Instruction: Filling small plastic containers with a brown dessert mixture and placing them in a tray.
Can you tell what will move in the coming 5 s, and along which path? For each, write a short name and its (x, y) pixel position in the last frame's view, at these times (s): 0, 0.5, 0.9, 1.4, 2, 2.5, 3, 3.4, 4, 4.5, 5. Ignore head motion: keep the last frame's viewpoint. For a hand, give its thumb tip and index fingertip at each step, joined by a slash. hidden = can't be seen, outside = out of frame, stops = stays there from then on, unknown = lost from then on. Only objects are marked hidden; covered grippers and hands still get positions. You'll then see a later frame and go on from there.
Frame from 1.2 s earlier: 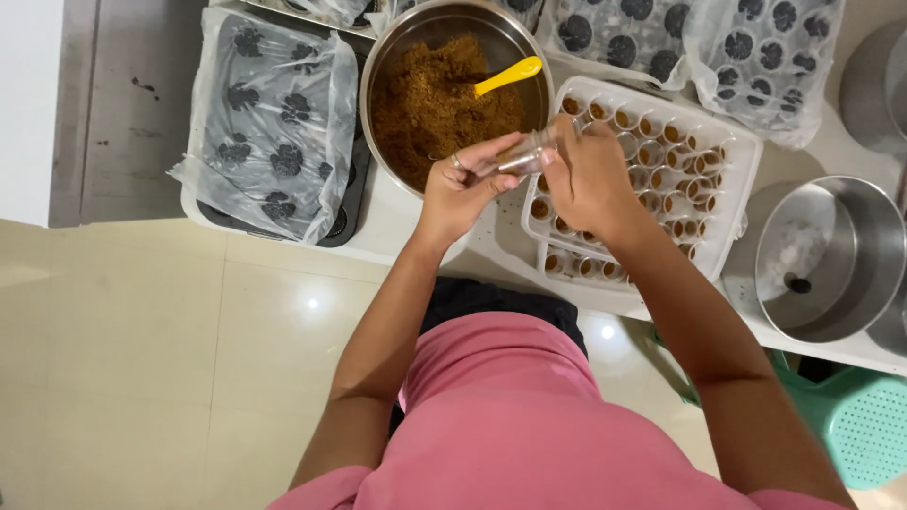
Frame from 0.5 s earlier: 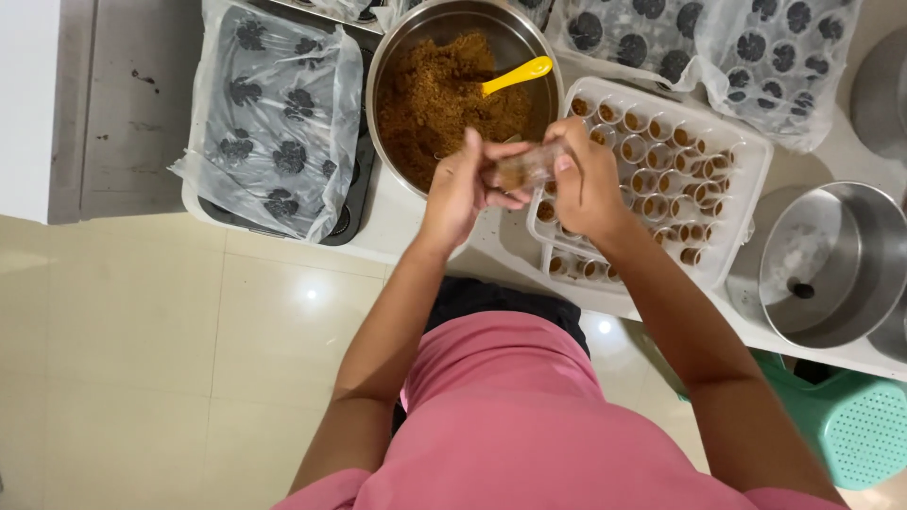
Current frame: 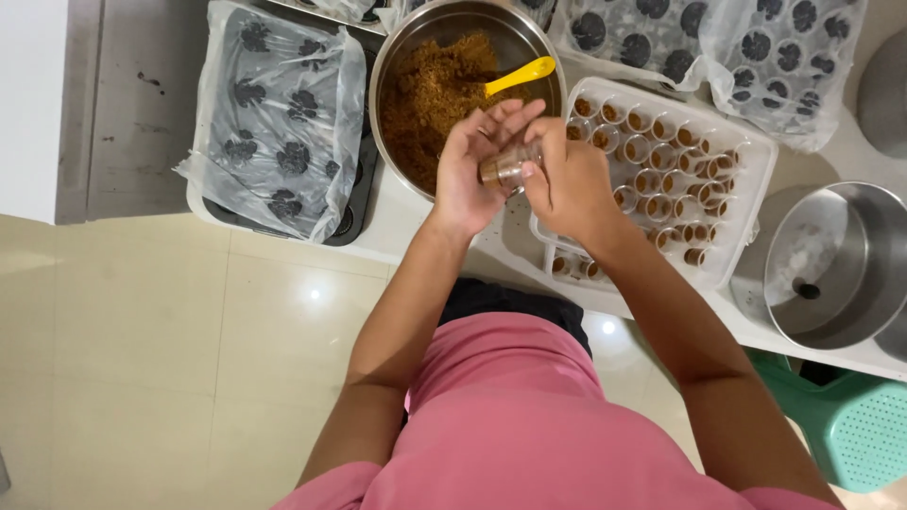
small clear plastic cup with brown mixture: (496, 170) (508, 163) (501, 168) (511, 174) (514, 172) (511, 168) (511, 173) (503, 171) (515, 176) (512, 153) (505, 149)
small clear plastic tamping cup: (524, 160) (526, 150) (526, 154) (529, 158) (533, 163) (530, 160) (531, 159) (531, 158) (538, 153) (543, 149) (588, 147)
left hand: (489, 117)/(516, 104) (480, 100)/(531, 98) (448, 102)/(512, 86) (460, 106)/(524, 84) (450, 113)/(511, 97) (462, 117)/(504, 134) (466, 120)/(522, 122) (462, 115)/(504, 112) (460, 122)/(535, 123) (487, 113)/(523, 131) (481, 116)/(504, 114)
right hand: (531, 166)/(536, 135) (523, 156)/(536, 127) (543, 132)/(550, 110) (527, 150)/(537, 133) (544, 126)/(535, 134) (546, 123)/(545, 139) (530, 145)/(530, 150) (551, 126)/(549, 133) (536, 148)/(527, 142) (545, 147)/(555, 133) (607, 134)/(602, 127)

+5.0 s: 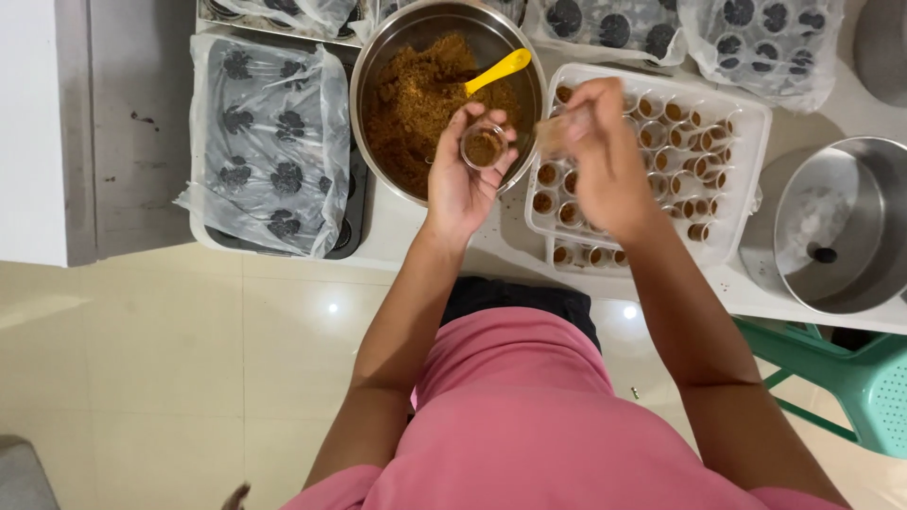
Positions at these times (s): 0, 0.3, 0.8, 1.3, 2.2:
small clear plastic cup with brown mixture: (483, 146) (447, 122) (459, 138) (477, 140) (479, 158)
small clear plastic tamping cup: (560, 135) (543, 133) (498, 138) (499, 140) (511, 155)
left hand: (456, 116)/(478, 111) (429, 116)/(449, 104) (439, 127)/(435, 109) (456, 128)/(462, 110) (444, 131)/(452, 101)
right hand: (576, 119)/(572, 113) (537, 136)/(548, 115) (498, 159)/(506, 100) (491, 171)/(502, 115) (513, 174)/(517, 123)

